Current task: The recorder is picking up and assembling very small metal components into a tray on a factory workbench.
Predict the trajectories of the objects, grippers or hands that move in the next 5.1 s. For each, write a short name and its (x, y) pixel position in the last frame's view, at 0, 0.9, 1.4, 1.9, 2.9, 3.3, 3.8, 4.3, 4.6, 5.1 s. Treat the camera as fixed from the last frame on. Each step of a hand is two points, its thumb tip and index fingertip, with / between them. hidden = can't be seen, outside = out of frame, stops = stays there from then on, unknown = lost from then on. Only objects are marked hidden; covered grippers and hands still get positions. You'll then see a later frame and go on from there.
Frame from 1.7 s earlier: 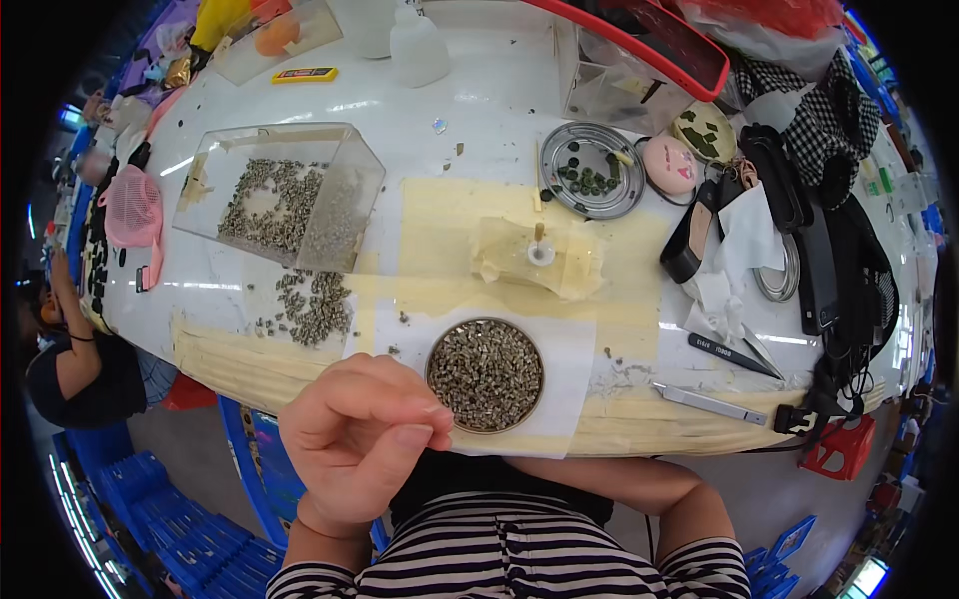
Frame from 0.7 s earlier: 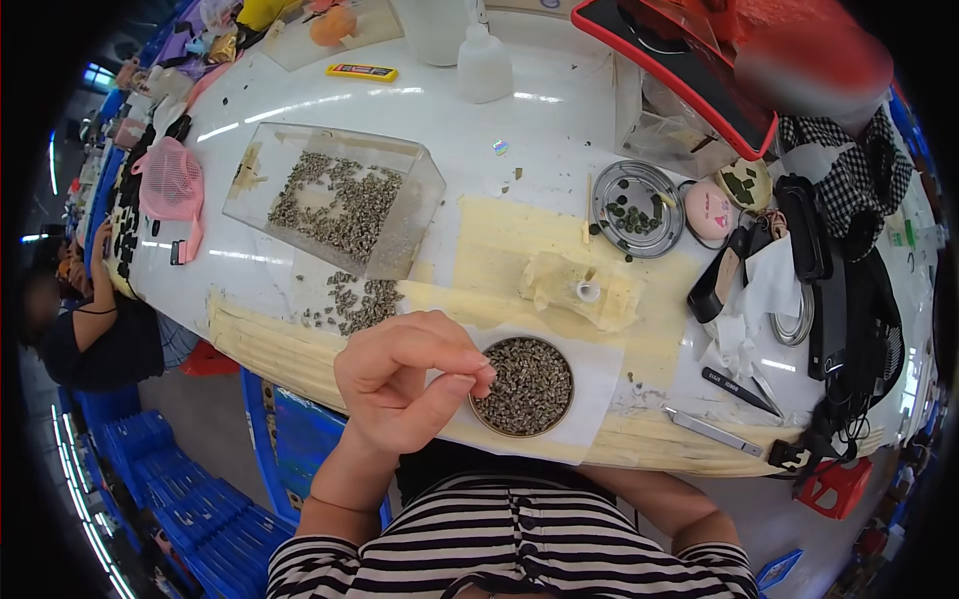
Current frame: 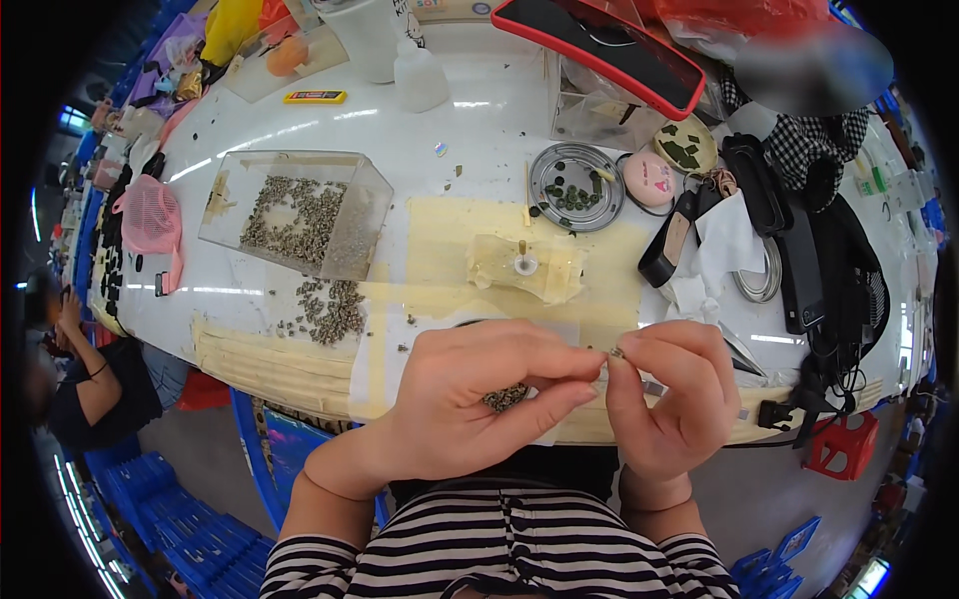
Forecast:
tiny metal component: (616, 352) (558, 340) (553, 343) (551, 340) (555, 339) (556, 336) (563, 331) stops
left hand: (569, 391)/(584, 362) (537, 350)/(548, 334) (534, 343)/(543, 341) (535, 350)/(540, 337) (540, 351)/(540, 339) (540, 347)/(545, 326) (539, 338)/(549, 321) (538, 336)/(551, 320) (539, 339)/(555, 322) (544, 339)/(552, 328)
right hand: (606, 367)/(625, 352) (571, 346)/(570, 324) (564, 349)/(566, 329) (564, 348)/(566, 325) (565, 348)/(572, 330) (569, 347)/(574, 325) (568, 343)/(579, 323) (572, 343)/(581, 328) stops

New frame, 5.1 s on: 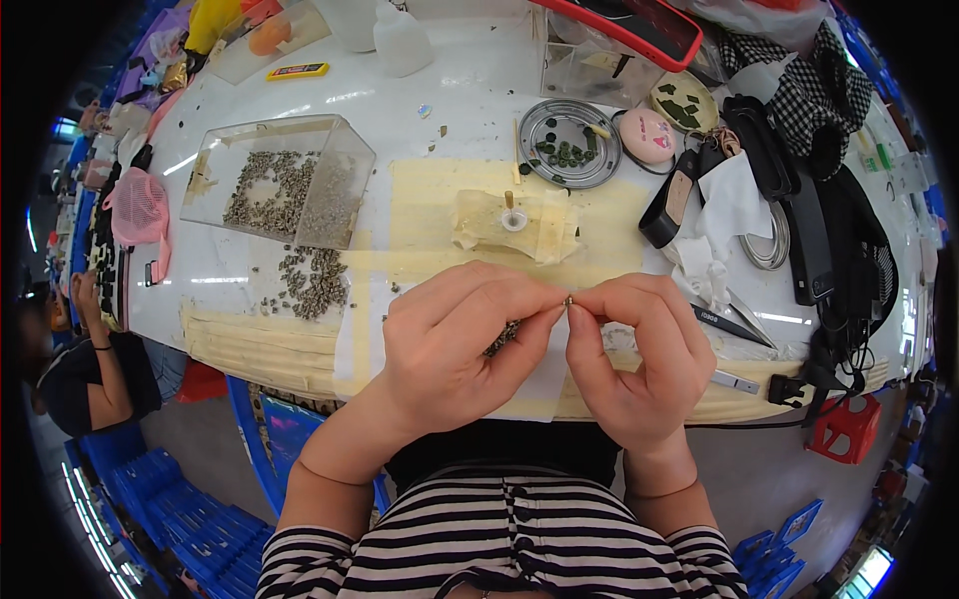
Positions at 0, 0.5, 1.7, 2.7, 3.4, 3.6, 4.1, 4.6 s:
tiny metal component: (568, 301) (560, 301) (559, 295) (569, 293) (568, 292) (569, 290) (556, 295) (549, 308)
left hand: (542, 303)/(551, 290) (541, 314)/(546, 297) (538, 305)/(549, 289) (546, 299)/(549, 277) (538, 292)/(560, 276) (539, 292)/(557, 275) (540, 311)/(541, 296) (537, 314)/(535, 306)
right hand: (576, 308)/(588, 296) (569, 306)/(578, 293) (569, 299)/(578, 284) (579, 296)/(587, 284) (576, 299)/(587, 289) (578, 298)/(587, 286) (569, 302)/(579, 287) (558, 308)/(568, 298)

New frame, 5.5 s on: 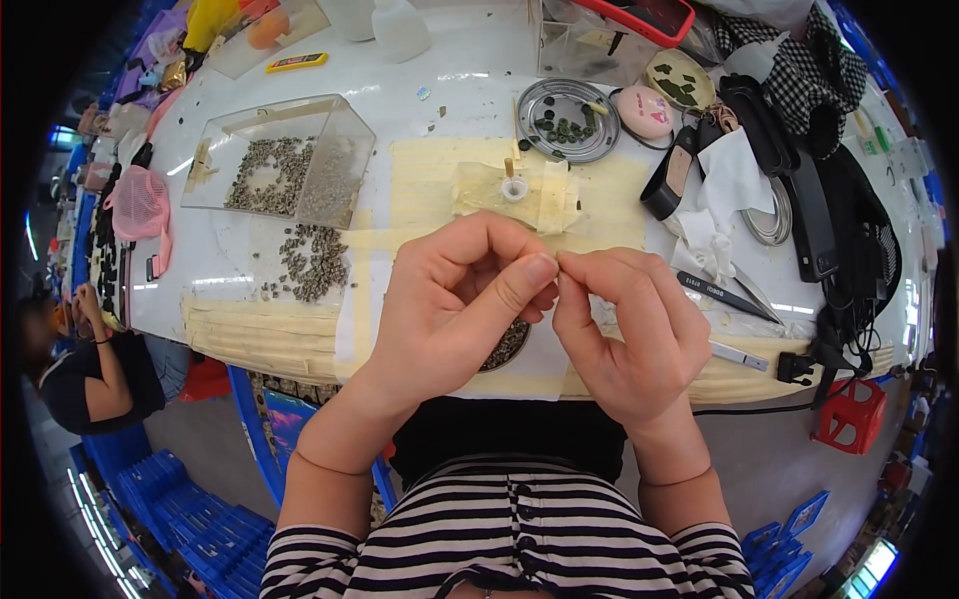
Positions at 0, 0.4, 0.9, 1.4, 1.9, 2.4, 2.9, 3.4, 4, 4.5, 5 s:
left hand: (545, 268)/(546, 270) (548, 272)/(550, 270) (541, 272)/(554, 265) (536, 273)/(539, 270) (543, 281)/(537, 274) (549, 289)/(544, 280) (543, 279)/(546, 268) (547, 278)/(548, 264) (548, 284)/(549, 269) (543, 283)/(556, 270) (543, 278)/(553, 250)

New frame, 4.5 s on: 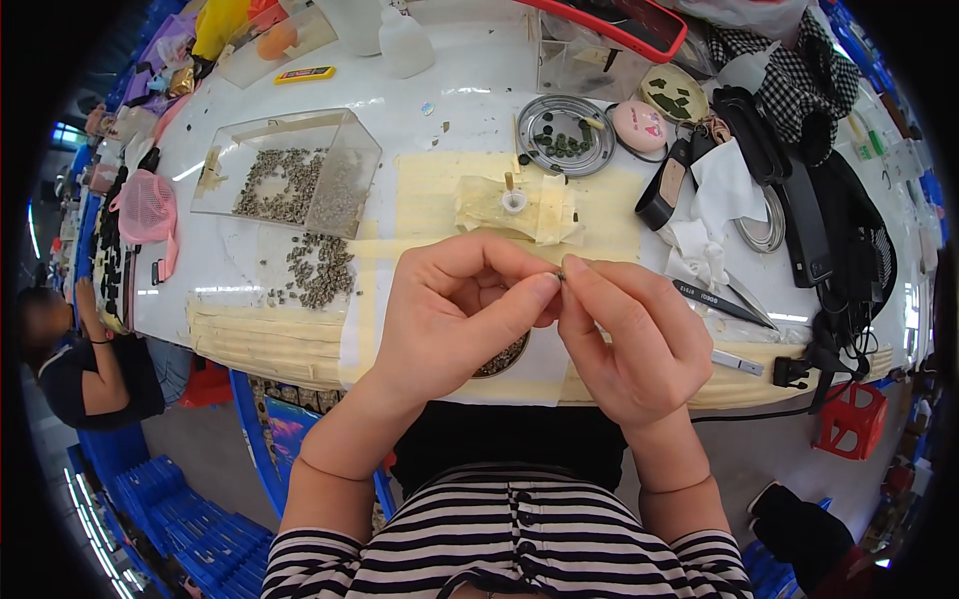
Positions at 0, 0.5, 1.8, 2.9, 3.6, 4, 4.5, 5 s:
left hand: (542, 290)/(554, 278) (542, 286)/(551, 259) (543, 284)/(544, 263) (542, 291)/(551, 273) (541, 270)/(544, 264) (543, 274)/(546, 268) (544, 273)/(548, 267) (539, 274)/(552, 258)
right hand: (569, 292)/(576, 261) (573, 280)/(577, 251) (570, 278)/(578, 258) (571, 283)/(579, 262) (576, 277)/(583, 262) (575, 278)/(582, 263) (576, 270)/(584, 262) (573, 267)/(580, 253)

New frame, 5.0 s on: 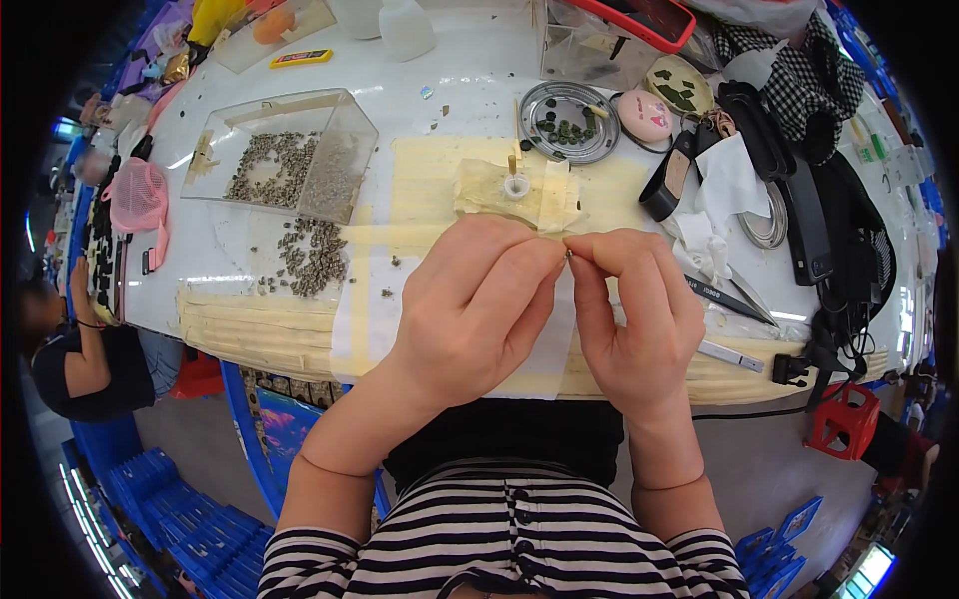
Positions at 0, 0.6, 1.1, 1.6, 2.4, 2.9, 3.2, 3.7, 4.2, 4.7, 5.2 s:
tiny metal component: (568, 252) (573, 263) (573, 266) (563, 260) (553, 269) (558, 263) (563, 258) (564, 257) (558, 251) (565, 259) (559, 252)
left hand: (540, 263)/(554, 246) (547, 269)/(561, 248) (547, 272)/(555, 257) (547, 276)/(549, 261) (541, 281)/(542, 275) (538, 273)/(547, 266) (541, 267)/(550, 255) (541, 261)/(552, 251) (541, 262)/(558, 248) (551, 275)/(558, 263) (540, 268)/(541, 252)
right hand: (574, 256)/(582, 242) (579, 272)/(590, 263) (578, 275)/(588, 266) (574, 269)/(583, 256) (565, 272)/(576, 267) (571, 266)/(580, 259) (575, 259)/(582, 248) (573, 265)/(581, 248) (575, 265)/(578, 242) (574, 268)/(584, 253) (571, 261)/(579, 245)

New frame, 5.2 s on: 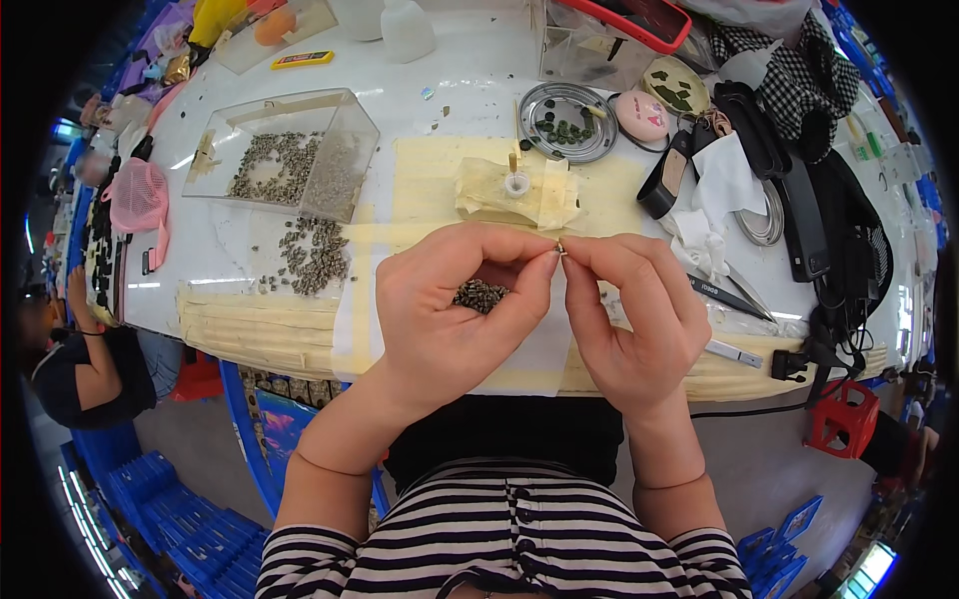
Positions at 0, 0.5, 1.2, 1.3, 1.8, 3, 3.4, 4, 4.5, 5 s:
left hand: (541, 264)/(542, 248) (542, 264)/(544, 250) (545, 272)/(542, 264) (545, 273)/(543, 263) (540, 268)/(547, 252) (543, 278)/(546, 272) (543, 260)/(541, 252) (541, 273)/(534, 271) (541, 278)/(542, 274) (548, 282)/(548, 277)
right hand: (572, 258)/(580, 240) (567, 258)/(573, 241) (565, 268)/(576, 254) (567, 266)/(577, 254) (567, 261)/(578, 246) (558, 268)/(572, 255) (564, 257)/(573, 234) (553, 267)/(569, 257) (557, 270)/(570, 262) (562, 267)/(576, 260)

